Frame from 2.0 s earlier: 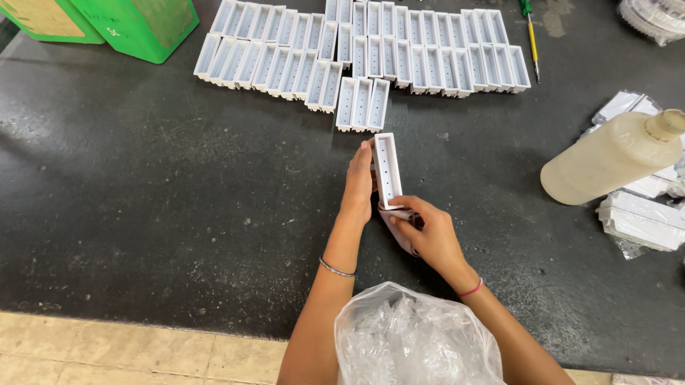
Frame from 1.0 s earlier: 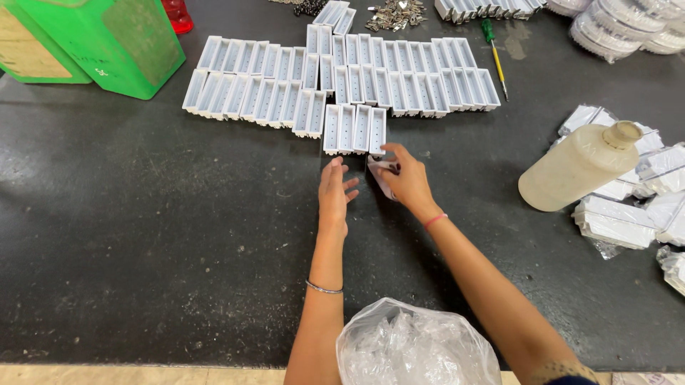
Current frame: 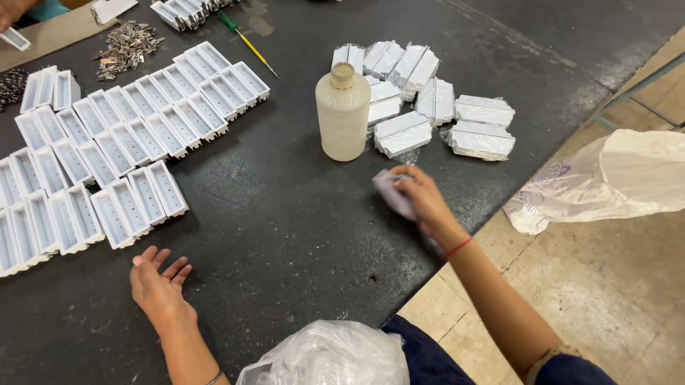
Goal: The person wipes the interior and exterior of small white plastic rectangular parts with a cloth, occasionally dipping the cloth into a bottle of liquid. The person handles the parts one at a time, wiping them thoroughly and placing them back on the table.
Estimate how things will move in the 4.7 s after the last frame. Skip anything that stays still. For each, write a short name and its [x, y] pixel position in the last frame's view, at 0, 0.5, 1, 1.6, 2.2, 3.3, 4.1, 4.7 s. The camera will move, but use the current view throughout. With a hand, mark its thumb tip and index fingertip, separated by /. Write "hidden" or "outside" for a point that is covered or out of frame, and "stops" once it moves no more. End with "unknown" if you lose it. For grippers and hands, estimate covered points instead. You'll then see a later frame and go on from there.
pale purple cloth: [393, 194] hidden hidden hidden hidden [339, 140] stops
plastic-wrapped pack of white parts: [402, 134] [402, 134] [395, 137] [260, 238] [242, 236] [222, 252] [229, 255] [228, 257]
left hand: [136, 258]/[151, 249] [140, 255]/[156, 247] [156, 249]/[171, 240] [279, 222]/[275, 215] [237, 226]/[225, 224] [215, 223]/[221, 222] [213, 221]/[239, 221] [219, 222]/[228, 238]
right hand: [396, 182]/[390, 174] [411, 111]/[409, 107] [412, 157]/[396, 119] [294, 248]/[280, 205] [323, 135]/[314, 99] [242, 210]/[250, 215] [254, 201]/[256, 219] [252, 213]/[258, 218]

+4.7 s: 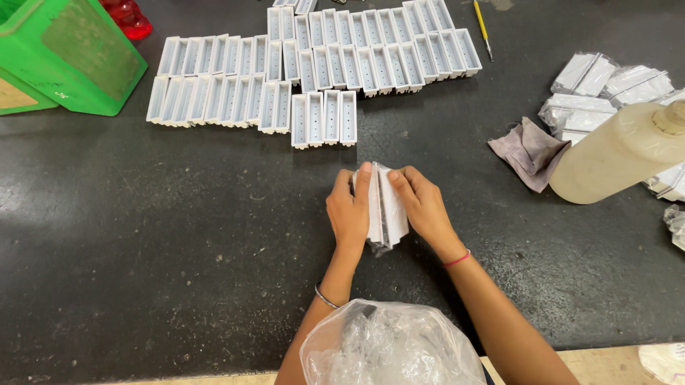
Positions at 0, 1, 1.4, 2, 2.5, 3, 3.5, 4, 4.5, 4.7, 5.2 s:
plastic-wrapped pack of white parts: [383, 205] [350, 197] [346, 196] [356, 202] [356, 199] [362, 199] [346, 201] [360, 202] [375, 217] [382, 221] [390, 225]
left hand: [365, 167]/[360, 184] [341, 162]/[331, 180] [330, 160]/[324, 178] [332, 166]/[338, 185] [334, 162]/[339, 181] [358, 172]/[345, 182] [327, 165]/[330, 176] [349, 173]/[346, 182] [381, 194]/[372, 181] [384, 205]/[378, 187] [375, 185]/[374, 185]
right hand: [394, 175]/[393, 181] [357, 216]/[359, 188] [352, 216]/[353, 198] [366, 225]/[365, 215] [367, 226]/[382, 219] [372, 229]/[371, 225] [417, 225]/[413, 221] [399, 184]/[400, 165] [394, 182]/[396, 180] [399, 176]/[402, 179] [392, 187]/[388, 183]

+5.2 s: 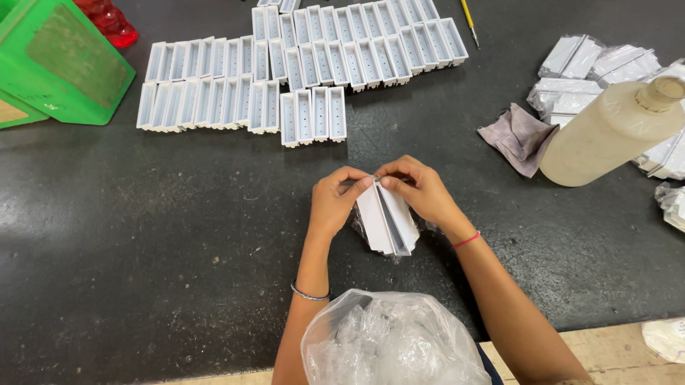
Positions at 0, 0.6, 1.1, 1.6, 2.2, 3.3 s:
left hand: [369, 180]/[368, 179] [367, 181]/[370, 181] [366, 178]/[369, 180] [359, 175]/[362, 176] [356, 174]/[358, 174] [343, 173]/[346, 174]
right hand: [386, 180]/[381, 177] [388, 177]/[385, 183] [394, 170]/[397, 169] [391, 189]/[386, 166] [373, 204]/[387, 193] [386, 187]/[379, 179]

